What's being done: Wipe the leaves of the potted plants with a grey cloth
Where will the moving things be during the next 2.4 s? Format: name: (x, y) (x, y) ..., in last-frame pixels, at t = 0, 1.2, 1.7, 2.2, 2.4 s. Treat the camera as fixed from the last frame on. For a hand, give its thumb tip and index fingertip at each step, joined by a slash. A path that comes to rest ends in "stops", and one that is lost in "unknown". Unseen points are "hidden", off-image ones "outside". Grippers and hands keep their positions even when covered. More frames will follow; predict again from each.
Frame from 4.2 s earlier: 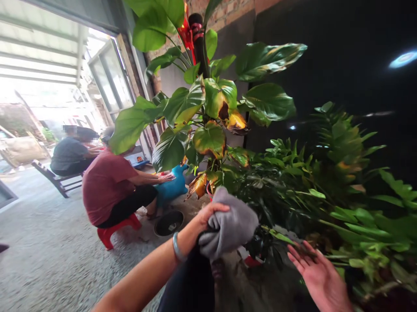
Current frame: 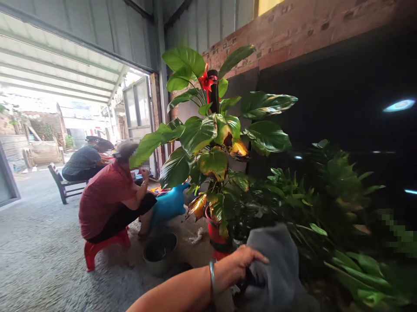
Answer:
grey cloth: hidden (247, 279) (254, 282) (247, 274) (248, 214)

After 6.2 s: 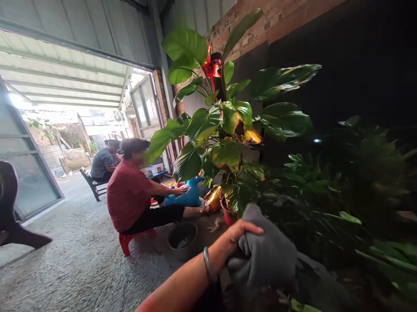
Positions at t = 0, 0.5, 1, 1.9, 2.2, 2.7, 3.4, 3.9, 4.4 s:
grey cloth: (266, 251) (256, 239) (259, 251) (280, 235) (295, 230) (271, 216) (260, 278) (260, 260) (245, 226)
left hand: (259, 235)/(262, 232) (255, 224)/(258, 223) (260, 236)/(265, 237) (282, 230)/(278, 221) (293, 221)/(290, 212) (267, 210)/(268, 211) (257, 256)/(259, 251) (257, 245)/(257, 242) (242, 220)/(243, 220)

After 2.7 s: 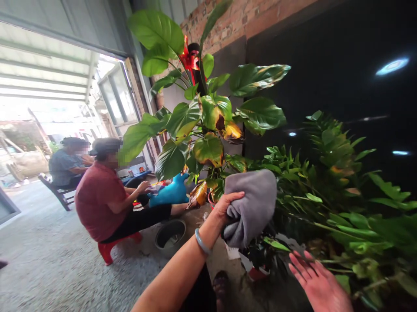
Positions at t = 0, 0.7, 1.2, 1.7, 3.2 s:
grey cloth: (251, 205) (243, 262) (243, 245) (229, 217) (248, 200)
left hand: (247, 200)/(249, 201) (240, 242)/(242, 238) (240, 232)/(241, 230) (226, 212)/(227, 211) (237, 194)/(240, 195)

